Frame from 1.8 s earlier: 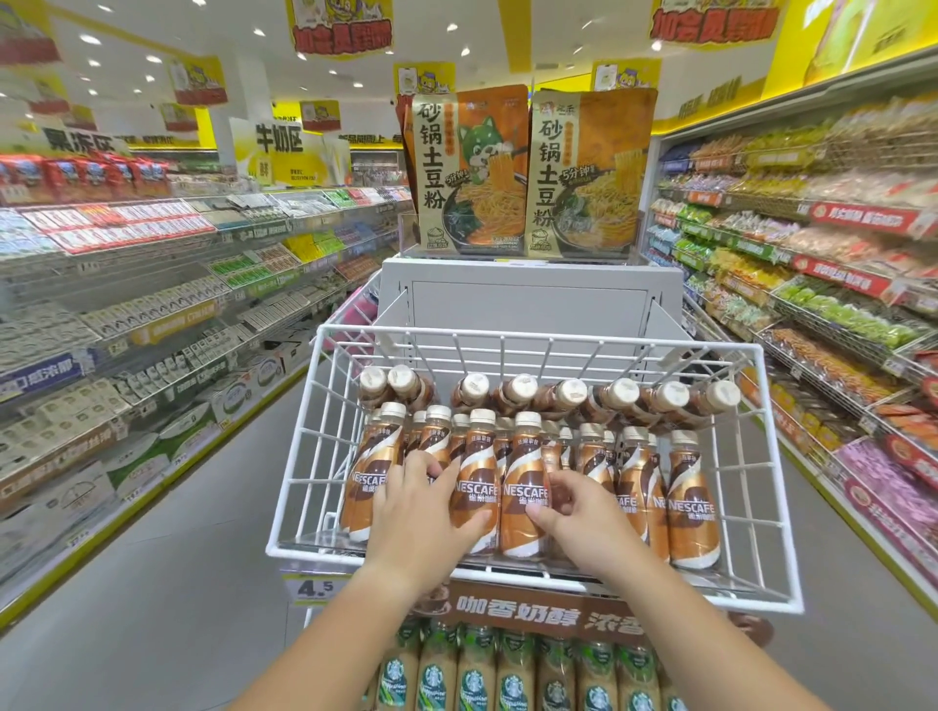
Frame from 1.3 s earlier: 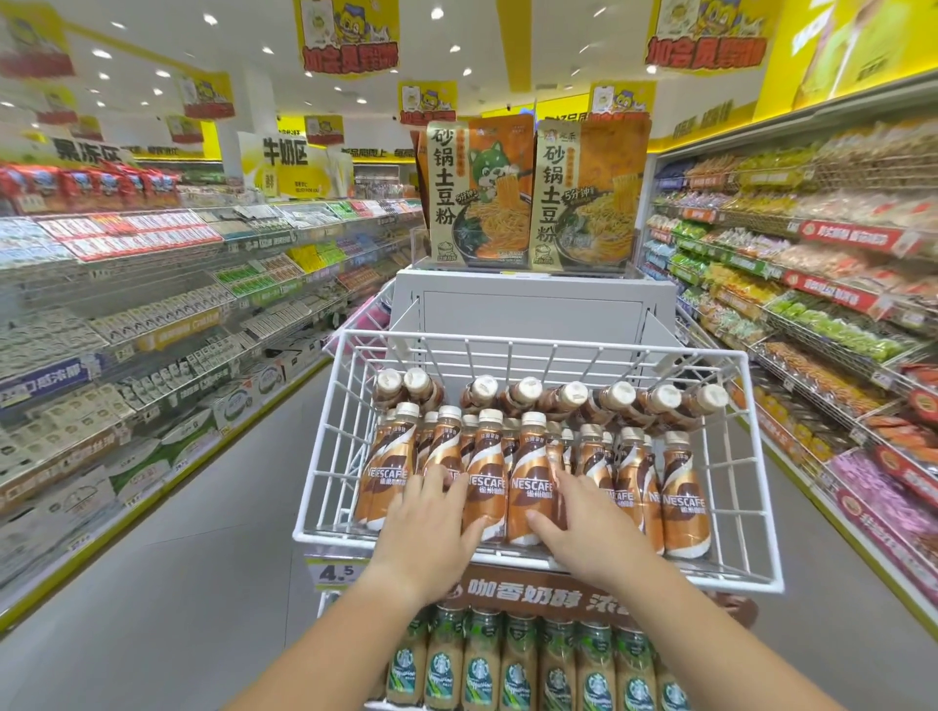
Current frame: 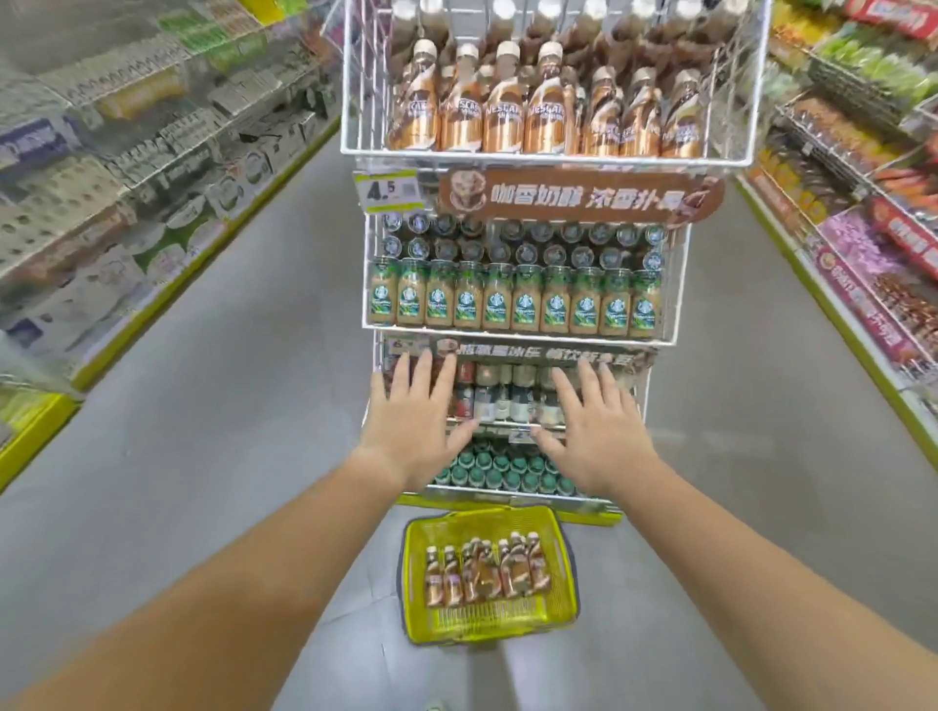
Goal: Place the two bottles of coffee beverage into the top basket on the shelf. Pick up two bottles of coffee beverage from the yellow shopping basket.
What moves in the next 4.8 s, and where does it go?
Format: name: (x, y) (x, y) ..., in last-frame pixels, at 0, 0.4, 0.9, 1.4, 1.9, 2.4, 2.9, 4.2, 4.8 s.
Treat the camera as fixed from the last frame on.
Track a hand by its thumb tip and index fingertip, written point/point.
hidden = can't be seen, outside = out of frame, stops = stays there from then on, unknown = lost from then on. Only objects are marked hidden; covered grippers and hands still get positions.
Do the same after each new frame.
brown Nescafe coffee bottle: (482, 569) (482, 569) (482, 569) (481, 561) (482, 572) (482, 514) (481, 366) (601, 84) (596, 101)
brown Nescafe coffee bottle: (519, 563) (519, 563) (519, 563) (515, 557) (509, 570) (519, 510) (542, 357) (660, 94) (637, 103)
left hand: (476, 414)/(450, 350) (466, 485)/(449, 441) (490, 573)/(471, 544) (499, 563)/(471, 557) (492, 581)/(487, 576) (491, 529)/(485, 515) (492, 391)/(485, 369) (623, 106)/(587, 69) (619, 96)/(577, 90)
right hand: (533, 421)/(559, 363) (507, 504)/(527, 463) (508, 586)/(522, 555) (505, 566)/(525, 557) (500, 584)/(513, 574) (510, 522)/(517, 515) (529, 373)/(538, 362) (644, 109)/(654, 105) (620, 101)/(629, 119)

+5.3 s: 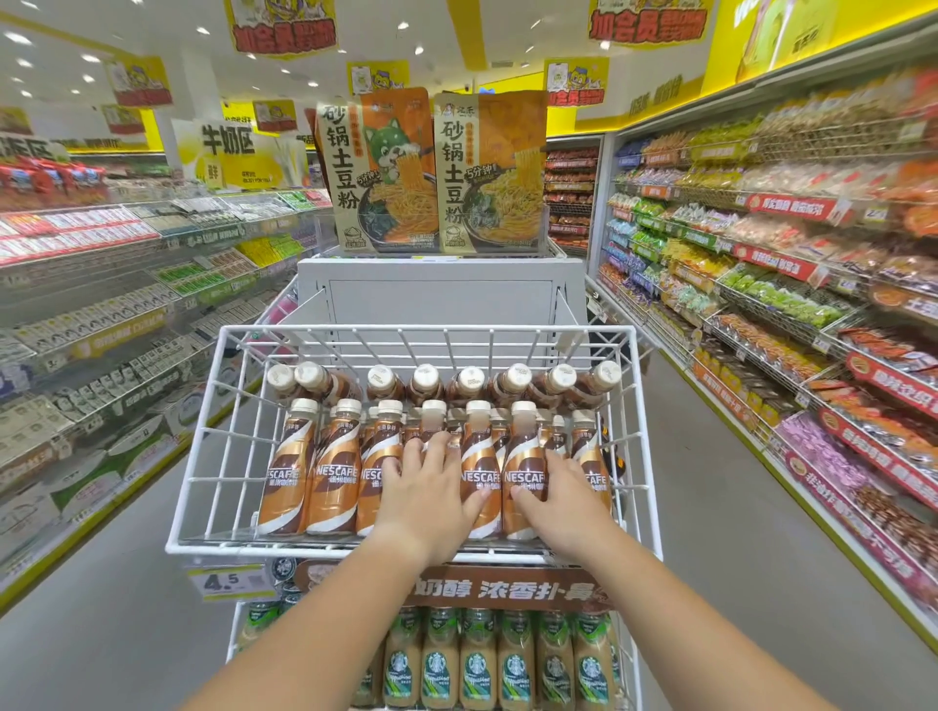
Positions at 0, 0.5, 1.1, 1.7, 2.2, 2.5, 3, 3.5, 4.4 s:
left hand: (485, 482)/(454, 441) (455, 556)/(439, 466) outside outside outside outside outside outside outside
right hand: (514, 482)/(540, 451) (472, 552)/(516, 465) outside outside outside outside outside outside outside

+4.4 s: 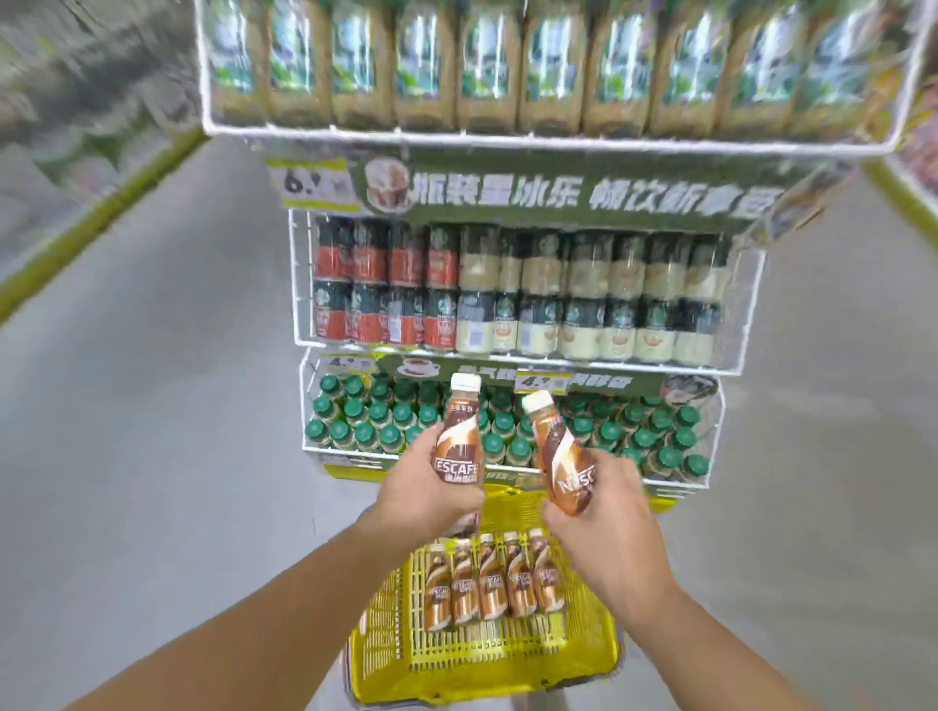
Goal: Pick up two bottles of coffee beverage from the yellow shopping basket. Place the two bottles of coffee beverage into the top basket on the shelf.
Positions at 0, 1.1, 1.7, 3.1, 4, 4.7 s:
brown Nescafe coffee bottle: (459, 447) hidden hidden outside outside outside
brown Nescafe coffee bottle: (563, 457) hidden outside outside outside outside

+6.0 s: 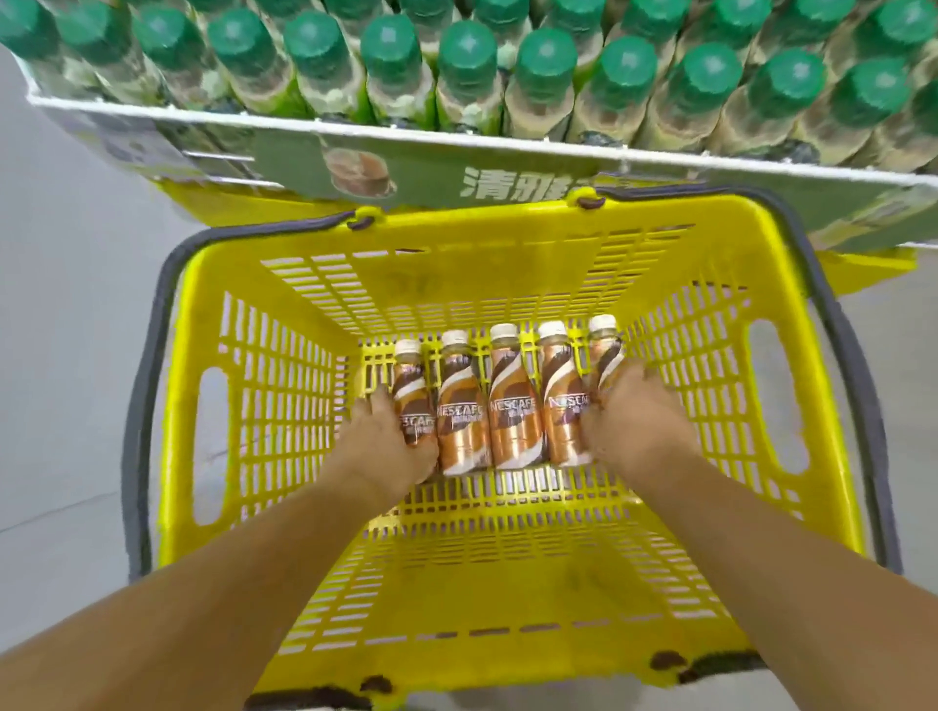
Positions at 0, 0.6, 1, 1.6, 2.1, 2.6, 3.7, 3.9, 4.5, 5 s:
brown Nescafe coffee bottle: (413, 408) (397, 390) (396, 261) hidden hidden hidden hidden hidden hidden hidden
brown Nescafe coffee bottle: (610, 375) (588, 379) (736, 237) hidden hidden hidden hidden hidden hidden hidden
left hand: (432, 440)/(380, 400) (421, 428)/(397, 400) (455, 358)/(406, 273) unknown
right hand: (591, 408)/(627, 382) (575, 414)/(602, 388) (654, 324)/(716, 254) unknown

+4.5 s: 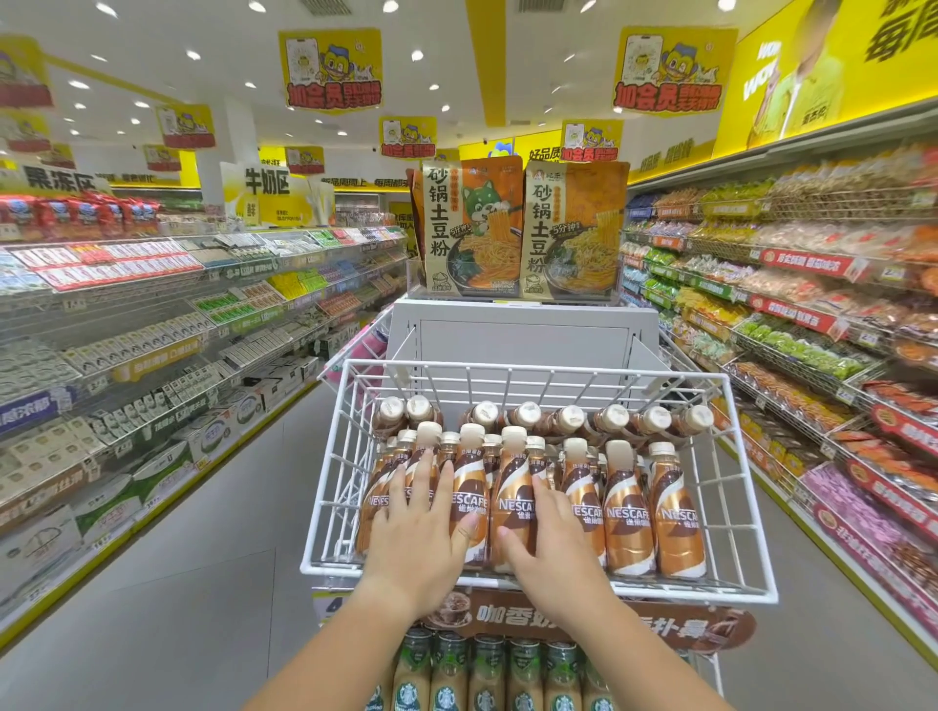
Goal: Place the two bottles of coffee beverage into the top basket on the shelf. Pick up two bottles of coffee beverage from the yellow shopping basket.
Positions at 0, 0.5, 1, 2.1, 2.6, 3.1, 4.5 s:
left hand: (475, 510)/(448, 458) (470, 539)/(446, 465) (517, 705)/(473, 584) outside outside outside outside
right hand: (499, 520)/(540, 465) (513, 556)/(549, 473) outside/(613, 600) outside outside outside outside

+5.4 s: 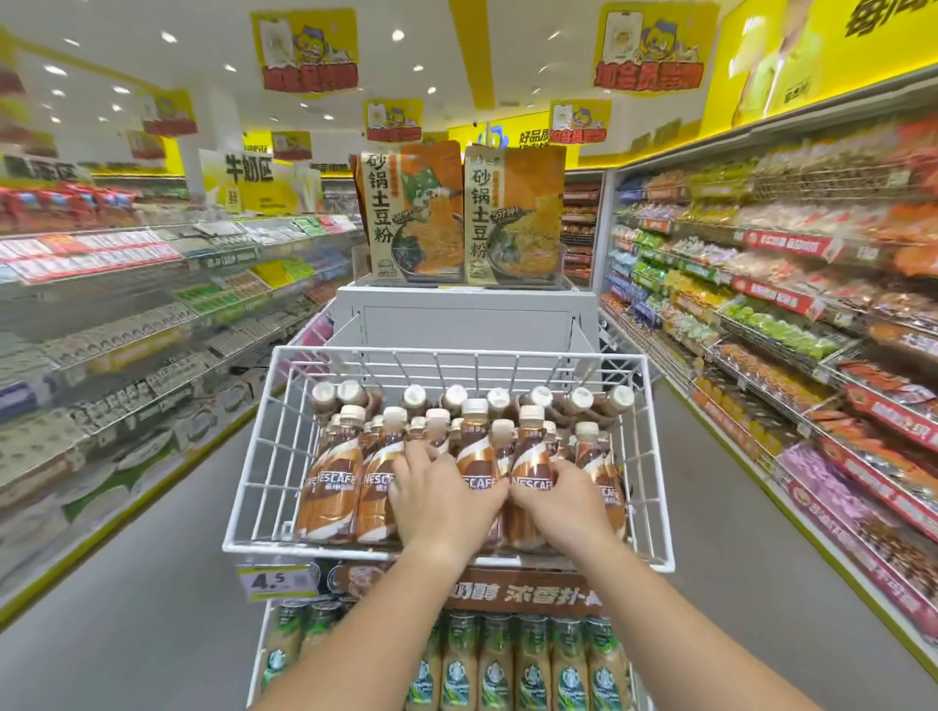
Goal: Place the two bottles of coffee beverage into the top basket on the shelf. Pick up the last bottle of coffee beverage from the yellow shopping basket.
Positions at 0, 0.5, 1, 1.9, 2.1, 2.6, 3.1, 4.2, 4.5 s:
left hand: (509, 472)/(461, 478) (497, 474)/(455, 461) (504, 496)/(461, 461) (486, 562)/(463, 471) (494, 631)/(463, 523) outside outside outside outside
right hand: (509, 481)/(548, 461) (520, 483)/(546, 453) (523, 488)/(547, 453) (516, 533)/(551, 465) (518, 610)/(559, 527) outside outside outside outside

